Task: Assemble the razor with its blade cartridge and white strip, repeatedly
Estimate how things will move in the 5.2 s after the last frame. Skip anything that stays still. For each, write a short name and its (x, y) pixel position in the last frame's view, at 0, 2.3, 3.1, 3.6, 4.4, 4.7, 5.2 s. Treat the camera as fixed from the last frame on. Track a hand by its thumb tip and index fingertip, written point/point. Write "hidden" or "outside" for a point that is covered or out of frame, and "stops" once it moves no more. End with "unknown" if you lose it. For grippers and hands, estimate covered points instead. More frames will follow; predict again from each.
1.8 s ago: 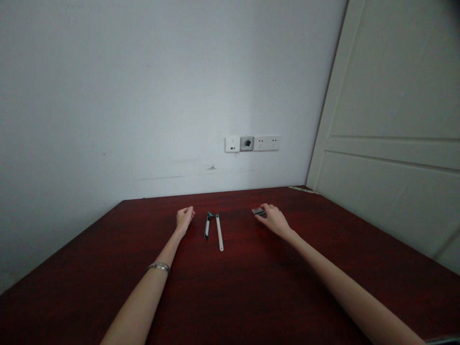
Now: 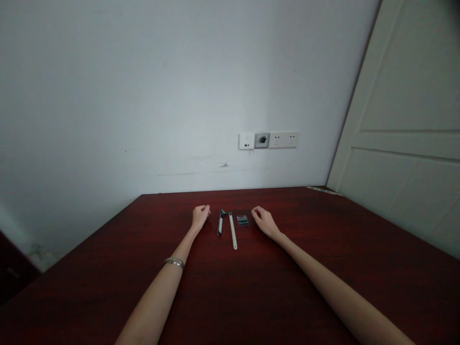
grey and black razor handle: (221, 224) (221, 224) (221, 224) (221, 225) (220, 209) stops
small black razor head: (224, 213) (224, 213) (224, 213) (224, 212) (218, 191) stops
left hand: (208, 207)/(210, 214) (211, 213)/(210, 218) (217, 213)/(214, 217) (225, 221)/(218, 222) (222, 202)/(223, 207) stops

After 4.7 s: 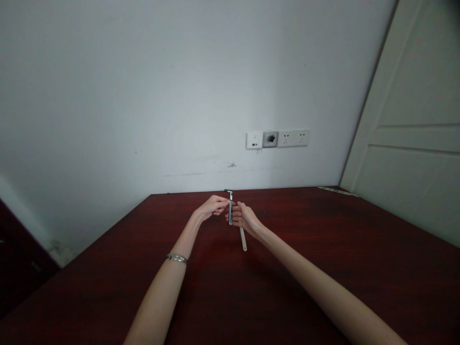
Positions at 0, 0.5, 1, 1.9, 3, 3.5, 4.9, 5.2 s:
grey and black razor handle: (231, 210) (231, 211) (228, 216) (229, 227) (231, 233) (233, 234) (234, 219) (236, 228)
small black razor head: (227, 191) (230, 192) (226, 200) (222, 212) (226, 216) (228, 217) (184, 210) (184, 210)
left hand: (231, 202)/(232, 208) (230, 203)/(231, 209) (204, 201)/(206, 205) (197, 203)/(200, 207) (199, 206)/(201, 211) (200, 207)/(201, 212) (182, 210)/(181, 208) (181, 212)/(180, 209)
right hand: (238, 202)/(229, 210) (230, 205)/(228, 210) (226, 211)/(224, 212) (226, 216)/(223, 219) (229, 215)/(228, 222) (231, 216)/(230, 222) (233, 211)/(228, 209) (234, 221)/(231, 221)

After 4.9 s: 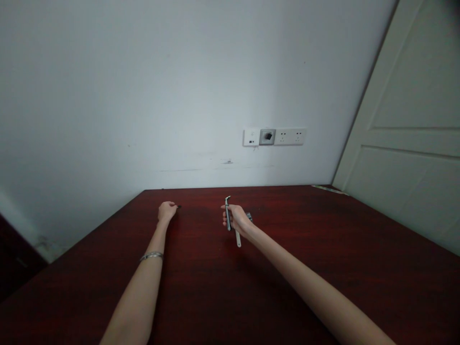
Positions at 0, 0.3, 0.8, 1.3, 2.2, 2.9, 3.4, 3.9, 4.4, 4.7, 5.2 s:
grey and black razor handle: (228, 216) (230, 225) (239, 222) (243, 219) (239, 208) (233, 199) (232, 197) (229, 197) (234, 203) stops
long white strip-shaped brush: (238, 237) (238, 237) (238, 237) (238, 237) (238, 237) (236, 229) (240, 227) (256, 194) (264, 192) (259, 197) (263, 198)
small black razor head: (178, 206) (179, 207) (192, 207) (209, 206) stops
left hand: (176, 206)/(175, 204) (176, 208)/(174, 205) (189, 207)/(189, 207) (208, 206)/(208, 203) (244, 211)/(243, 214) (236, 202)/(236, 204) (234, 200)/(235, 202) (232, 201)/(232, 201) (235, 208)/(236, 209) stops
right hand: (227, 208)/(222, 206) (228, 218)/(225, 218) (234, 217)/(234, 218) (238, 214)/(238, 213) (237, 201)/(238, 201) (233, 225)/(235, 222) (238, 224)/(236, 216) (256, 194)/(250, 192) (259, 184)/(263, 196) (254, 188)/(258, 199) (257, 190)/(260, 201)

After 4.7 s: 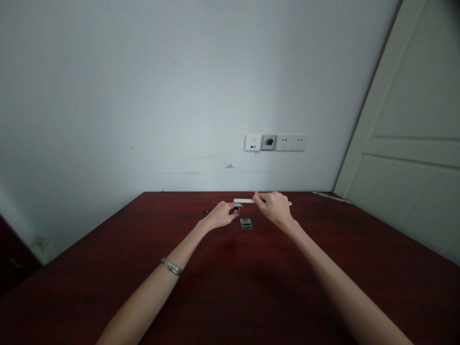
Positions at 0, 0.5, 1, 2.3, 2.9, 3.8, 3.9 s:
long white strip-shaped brush: (262, 202) (265, 203) (266, 203) (263, 204) (266, 199) (272, 201) (271, 201)
right hand: (256, 193)/(260, 204) (258, 195)/(261, 206) (260, 195)/(263, 207) (259, 196)/(261, 207) (261, 191)/(263, 202) (265, 193)/(269, 206) (264, 193)/(268, 205)

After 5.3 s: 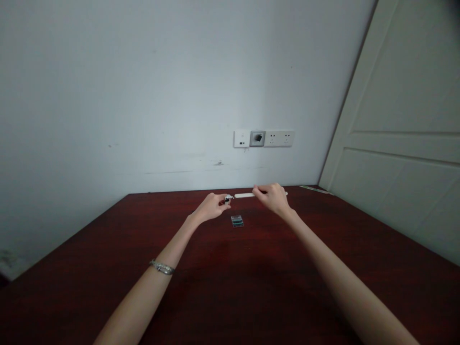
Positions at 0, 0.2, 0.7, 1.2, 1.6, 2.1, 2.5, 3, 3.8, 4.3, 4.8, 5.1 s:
long white strip-shaped brush: (260, 195) (253, 195) (254, 196) (256, 195) (263, 196) (248, 194) (254, 194) (257, 195) (247, 194) (249, 195) stops
right hand: (254, 187)/(258, 199) (249, 187)/(252, 200) (250, 187)/(254, 200) (251, 187)/(256, 200) (257, 187)/(263, 201) (240, 192)/(247, 198) (244, 192)/(250, 198) (248, 190)/(253, 197) (240, 193)/(246, 199) stops

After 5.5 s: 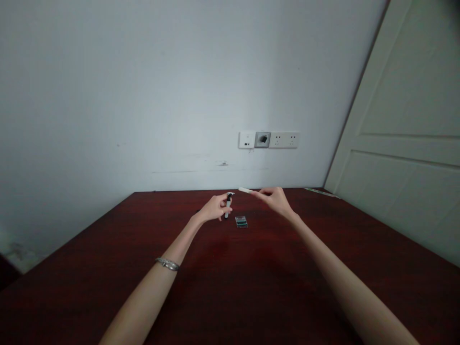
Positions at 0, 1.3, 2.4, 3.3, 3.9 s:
long white strip-shaped brush: (262, 196) (252, 207) (241, 215) (243, 207) (241, 214)
right hand: (252, 193)/(256, 200) (246, 201)/(244, 205) (236, 206)/(237, 212) stops

